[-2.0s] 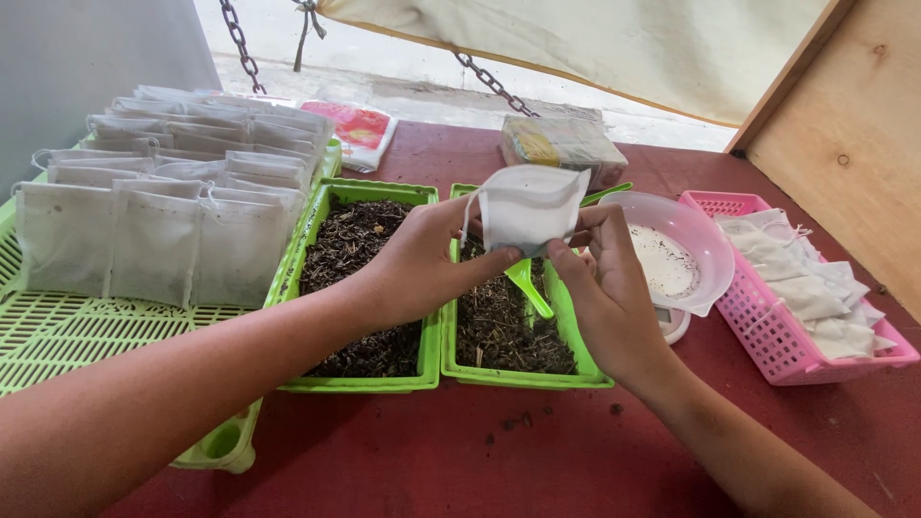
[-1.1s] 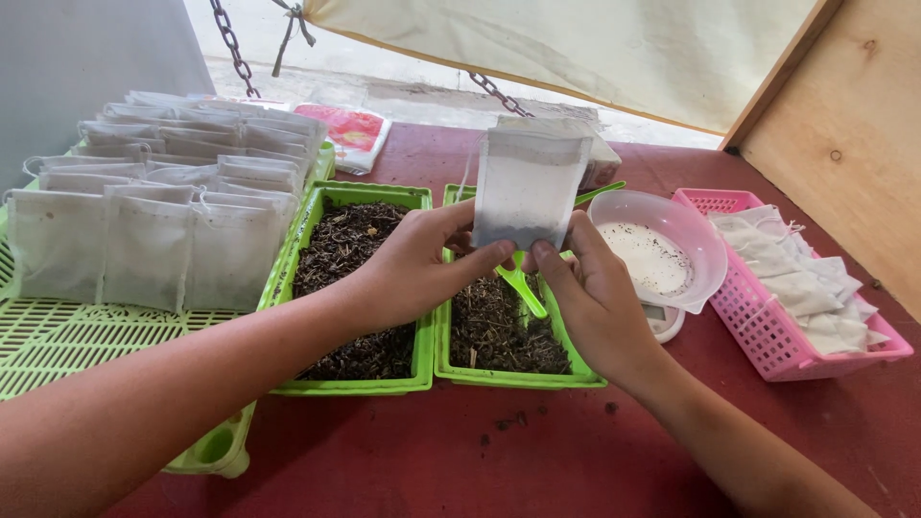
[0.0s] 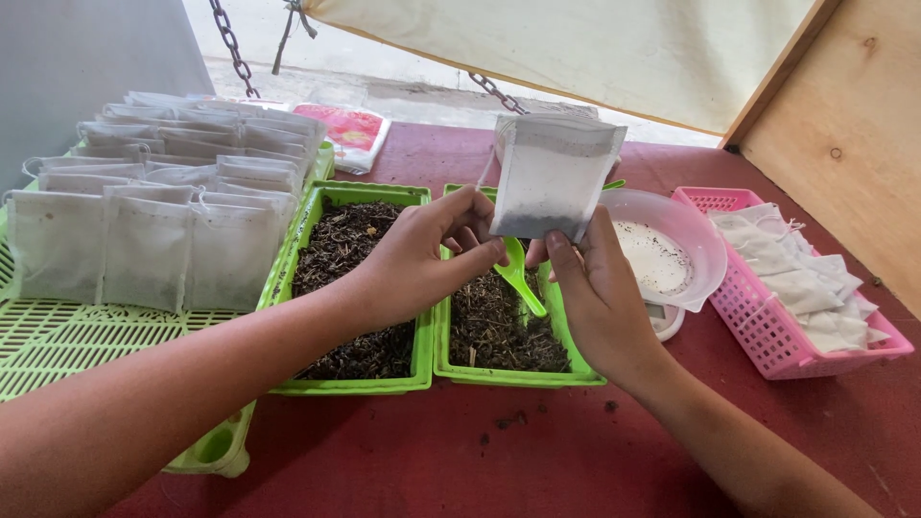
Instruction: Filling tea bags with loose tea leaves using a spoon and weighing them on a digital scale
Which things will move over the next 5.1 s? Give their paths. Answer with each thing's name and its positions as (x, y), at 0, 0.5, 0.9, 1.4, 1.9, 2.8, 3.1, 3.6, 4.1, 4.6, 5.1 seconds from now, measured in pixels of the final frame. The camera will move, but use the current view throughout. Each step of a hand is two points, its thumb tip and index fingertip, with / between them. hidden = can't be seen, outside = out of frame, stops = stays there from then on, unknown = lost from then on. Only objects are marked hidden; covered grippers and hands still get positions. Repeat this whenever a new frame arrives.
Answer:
white drawstring tea bag with leaves: (554, 180) (518, 193) (524, 204) (527, 212) (528, 192) (529, 176) (520, 181) (516, 198) (508, 203) (516, 210) (520, 211)
left hand: (504, 249)/(500, 235) (503, 254)/(499, 240) (505, 257)/(507, 245) (506, 262)/(506, 252) (499, 236)/(503, 220) (489, 228)/(490, 220) (495, 236)/(495, 213) (500, 246)/(503, 228) (498, 253)/(501, 234) (508, 254)/(511, 240) (499, 242)/(499, 249)
right hand: (560, 235)/(539, 219) (539, 248)/(529, 246) (524, 266)/(520, 237) (525, 271)/(530, 272) (532, 253)/(522, 244) (549, 240)/(539, 245) (546, 244)/(539, 248) (541, 252)/(534, 258) stops

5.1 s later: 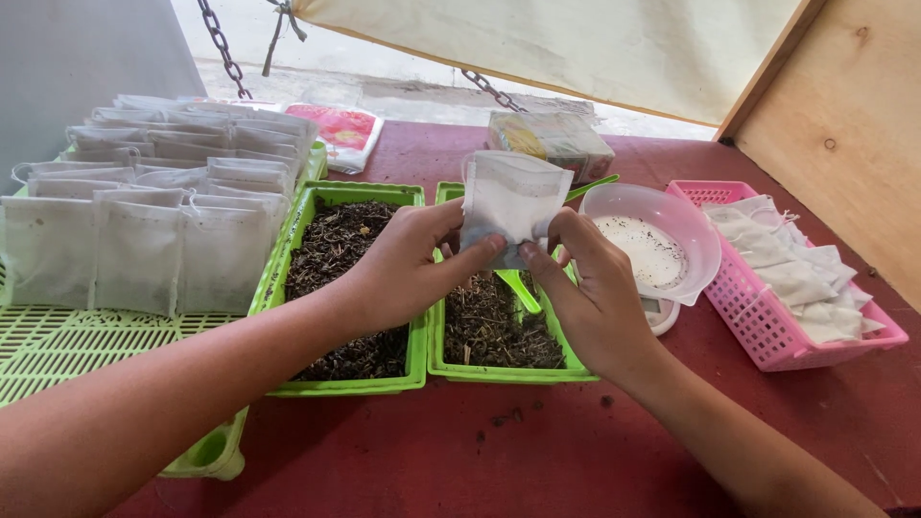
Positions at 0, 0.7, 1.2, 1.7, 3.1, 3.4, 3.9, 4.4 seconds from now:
white drawstring tea bag with leaves: (511, 207) (509, 208) (513, 210) (511, 215) (504, 221) (503, 214) (523, 192) (534, 191)
left hand: (491, 239)/(491, 246) (499, 248)/(488, 255) (502, 256)/(501, 250) (499, 256)/(501, 254) (502, 249)/(503, 228) (496, 249)/(498, 217) (499, 246)/(508, 224) (500, 246)/(497, 230)
right hand: (533, 247)/(533, 252) (524, 253)/(536, 250) (536, 245)/(537, 250) (535, 248)/(543, 254) (507, 257)/(512, 229) (514, 253)/(498, 247) (532, 246)/(517, 229) (529, 252)/(516, 248)

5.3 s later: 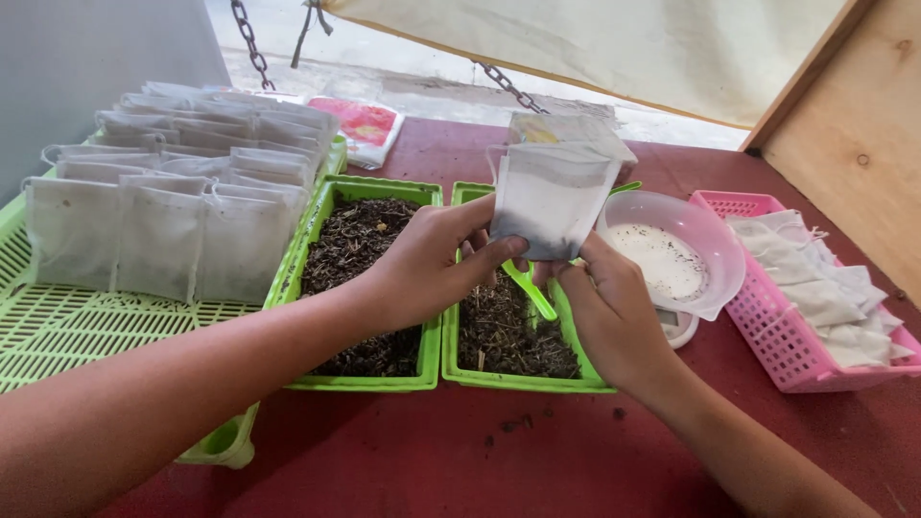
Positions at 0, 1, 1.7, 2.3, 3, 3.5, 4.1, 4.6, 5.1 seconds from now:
white drawstring tea bag with leaves: (550, 201) (539, 187) (539, 205) (539, 215) (535, 231) (538, 235) (543, 228) (547, 235) (533, 226)
left hand: (511, 241)/(516, 238) (509, 246)/(516, 211) (517, 256)/(525, 217) (523, 259)/(520, 226) (521, 262)/(518, 224) (524, 266)/(515, 253) (529, 260)/(506, 255) (527, 261)/(495, 258) (532, 257)/(521, 235)
right hand: (565, 261)/(535, 266) (555, 251)/(541, 265) (547, 253)/(553, 252) (541, 261)/(546, 206) (532, 263)/(547, 273) (532, 257)/(545, 269) (534, 260)/(543, 278) (536, 250)/(527, 266) (541, 267)/(541, 232)

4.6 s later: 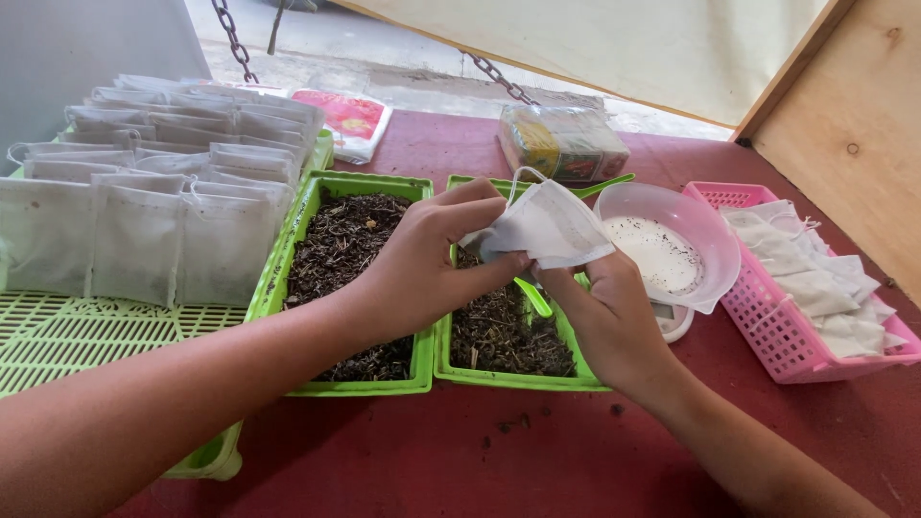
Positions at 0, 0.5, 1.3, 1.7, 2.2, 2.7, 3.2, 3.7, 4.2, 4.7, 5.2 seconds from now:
white drawstring tea bag with leaves: (544, 227) (529, 218) (537, 243) (519, 214) (529, 231) (528, 238) (528, 239) (520, 234) (523, 236) (523, 219) (525, 214)
left hand: (524, 255)/(490, 253) (530, 251)/(518, 228) (536, 273)/(525, 254) (520, 239)/(523, 217) (527, 252)/(524, 234) (529, 254)/(510, 235) (527, 252)/(513, 223) (523, 252)/(528, 234) (526, 253)/(525, 245) (525, 250)/(524, 264) (528, 256)/(534, 241)
right hand: (533, 244)/(524, 260) (537, 261)/(537, 225) (535, 259)/(532, 235) (528, 263)/(526, 249) (532, 266)/(531, 237) (535, 259)/(559, 287) (528, 265)/(523, 243) (536, 263)/(544, 275) (531, 264)/(525, 230) (533, 266)/(530, 247) (559, 251)/(552, 256)

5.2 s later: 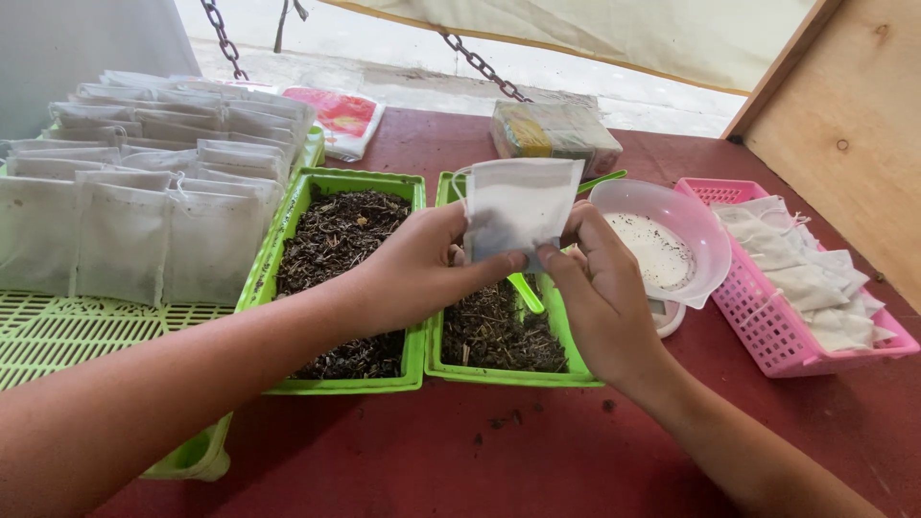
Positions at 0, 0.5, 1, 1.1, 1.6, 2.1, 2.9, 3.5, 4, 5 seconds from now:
white drawstring tea bag with leaves: (518, 210) (518, 216) (527, 200) (530, 201) (577, 201) (653, 184) (665, 233) (654, 226) stops
left hand: (520, 252)/(526, 236) (524, 274)/(524, 226) (517, 254)/(516, 219) (519, 256)/(515, 226) (567, 250)/(562, 225) (629, 170)/(619, 175) (656, 205)/(657, 175) (646, 169)/(633, 174) (648, 171)/(635, 181) (656, 176)/(634, 189)
right hand: (552, 246)/(545, 251) (539, 231)/(545, 243) (554, 231)/(547, 234) (545, 236)/(529, 236) (581, 229)/(573, 188) (671, 191)/(666, 187) (695, 232)/(707, 182) (700, 209)/(720, 208) (695, 210)/(716, 212) (676, 215)/(701, 214)

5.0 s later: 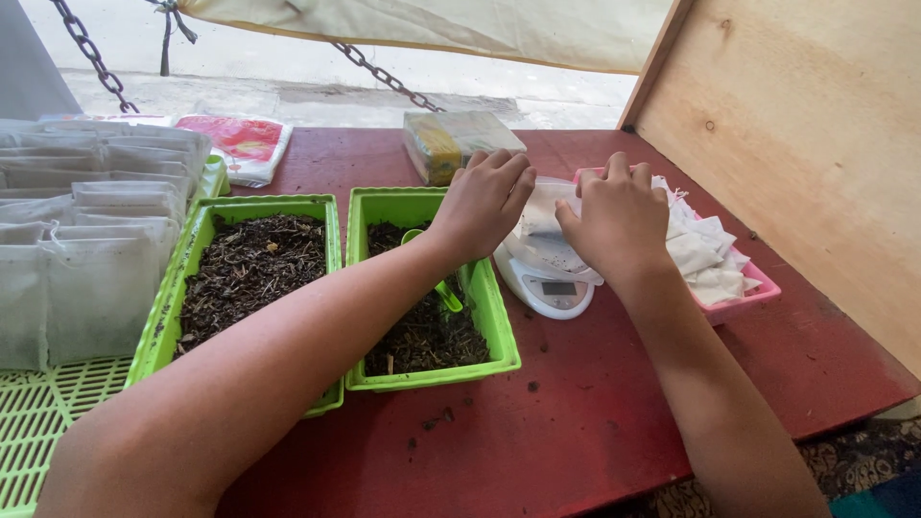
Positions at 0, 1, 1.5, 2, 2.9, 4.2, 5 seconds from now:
left hand: (537, 171)/(523, 185) (539, 170)/(527, 192) (537, 173)/(524, 196) (538, 174)/(525, 198) (538, 170)/(525, 197) (535, 170)/(524, 205) (544, 178)/(531, 219)

